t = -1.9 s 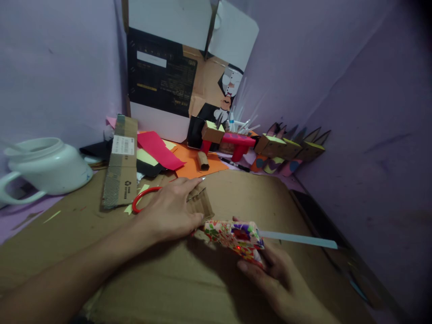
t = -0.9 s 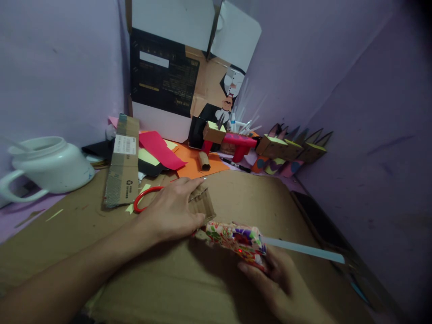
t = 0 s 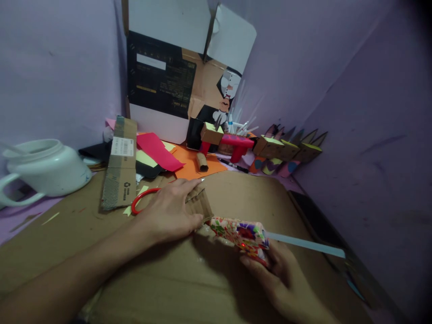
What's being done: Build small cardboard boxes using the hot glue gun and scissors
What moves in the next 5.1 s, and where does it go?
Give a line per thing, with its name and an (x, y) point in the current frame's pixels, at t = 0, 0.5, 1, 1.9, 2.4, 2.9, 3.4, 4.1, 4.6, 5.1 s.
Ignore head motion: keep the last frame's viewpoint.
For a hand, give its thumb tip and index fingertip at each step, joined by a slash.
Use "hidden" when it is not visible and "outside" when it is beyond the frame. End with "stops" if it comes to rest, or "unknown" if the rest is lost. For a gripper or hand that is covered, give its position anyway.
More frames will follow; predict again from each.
floral hot glue gun: (240, 235) (244, 232) (248, 229) (238, 240) (242, 237) (250, 226) (236, 191) (243, 190) stops
small cardboard box: (198, 206) (197, 205) (197, 206) (200, 207) (200, 206) (198, 202) (210, 212) (234, 213) (223, 206) (226, 223)
left hand: (198, 212)/(202, 182) (196, 211)/(200, 183) (195, 211)/(199, 183) (200, 215)/(204, 184) (199, 214)/(204, 183) (201, 208)/(197, 176) (206, 191)/(214, 194) (233, 226)/(221, 189) (219, 228)/(220, 184) (224, 241)/(229, 198)
right hand: (241, 254)/(231, 244) (246, 249)/(239, 248) (246, 246)/(241, 240) (240, 257)/(229, 239) (241, 254)/(231, 238) (250, 246)/(244, 234) (239, 201)/(241, 210) (234, 229)/(242, 197) (223, 239)/(239, 204) (228, 250)/(233, 195)

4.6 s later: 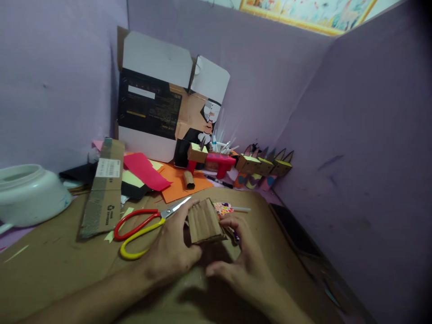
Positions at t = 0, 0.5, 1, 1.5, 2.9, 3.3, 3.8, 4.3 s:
small cardboard box: (206, 224) (210, 242) (210, 239) (209, 237) (212, 234) (218, 241) (213, 243) (211, 240)
left hand: (202, 247)/(203, 203) (208, 261)/(212, 215) (205, 253)/(214, 223) (208, 251)/(216, 214) (207, 258)/(211, 212) (212, 256)/(213, 210) (212, 247)/(210, 217) (209, 230)/(210, 210)
right hand: (206, 259)/(221, 222) (212, 269)/(216, 213) (204, 263)/(215, 212) (212, 270)/(219, 207) (227, 249)/(222, 214) (218, 250)/(219, 214) (217, 255)/(216, 212) (223, 236)/(216, 218)

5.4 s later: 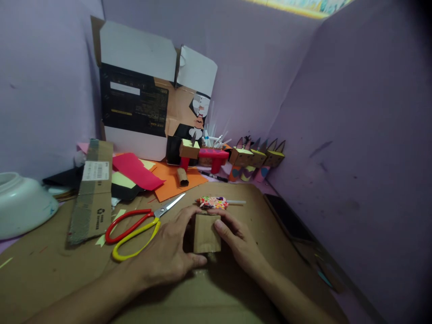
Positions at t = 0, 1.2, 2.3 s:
small cardboard box: (207, 234) (208, 227) (209, 243)
left hand: (201, 257)/(204, 212) (195, 253)/(190, 194) (189, 240)/(213, 218)
right hand: (215, 221)/(208, 214) (219, 240)/(214, 202) (220, 242)/(212, 207)

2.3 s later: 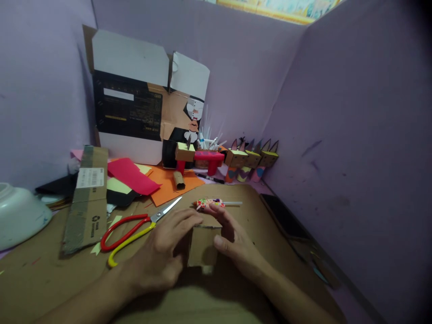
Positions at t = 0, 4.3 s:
left hand: (185, 243)/(207, 220) (188, 222)/(196, 218)
right hand: (214, 245)/(207, 210) (238, 208)/(233, 216)

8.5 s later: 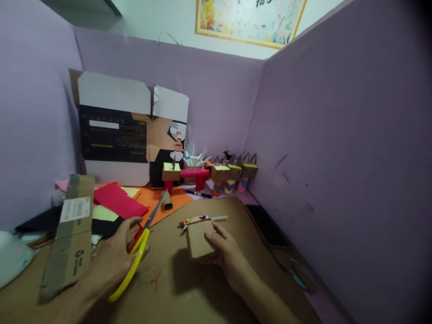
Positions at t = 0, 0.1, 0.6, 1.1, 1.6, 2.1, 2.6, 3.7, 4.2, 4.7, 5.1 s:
small cardboard box: (202, 241) (202, 240) (203, 242) (200, 250) (200, 253) (199, 253) (196, 262) (197, 251) (196, 242) (186, 256) (190, 258)
red and yellow scissors: (140, 241) (137, 238) (157, 246) (159, 252) (161, 253) (161, 255) (165, 256) (159, 256) (156, 251) (151, 246) (154, 249)
left hand: (143, 243)/(142, 225) (151, 236)/(149, 223) (146, 260)/(162, 231) (144, 254)/(165, 232) (144, 254)/(167, 236) (143, 258)/(167, 241) (147, 254)/(168, 242) (154, 255)/(170, 240) unknown
right hand: (205, 230)/(203, 220) (206, 230)/(204, 221) (206, 230)/(205, 221) (200, 239)/(203, 223) (201, 244)/(203, 225) (202, 244)/(203, 224) (198, 250)/(199, 228) (199, 248)/(202, 222) (200, 256)/(201, 224) (184, 279)/(192, 240) (196, 282)/(194, 221)

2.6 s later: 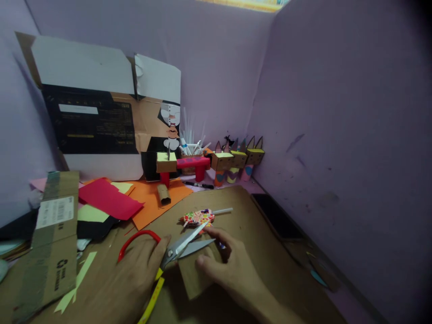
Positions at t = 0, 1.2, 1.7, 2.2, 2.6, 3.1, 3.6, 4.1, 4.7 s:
small cardboard box: (199, 270) (200, 256) (198, 249) (186, 268) (191, 269) (191, 276) (200, 272) (198, 260) (179, 254)
red and yellow scissors: (162, 262) (155, 264) (149, 261) (143, 258) (146, 261) (141, 262) (136, 264) (153, 269) (138, 262)
right hand: (202, 255)/(202, 227) (202, 252)/(205, 220) (204, 269)/(204, 224) (184, 304)/(193, 247) (200, 311)/(194, 220) (190, 309)/(190, 229) (217, 247)/(180, 256) (208, 233)/(173, 255) (200, 292)/(197, 224)

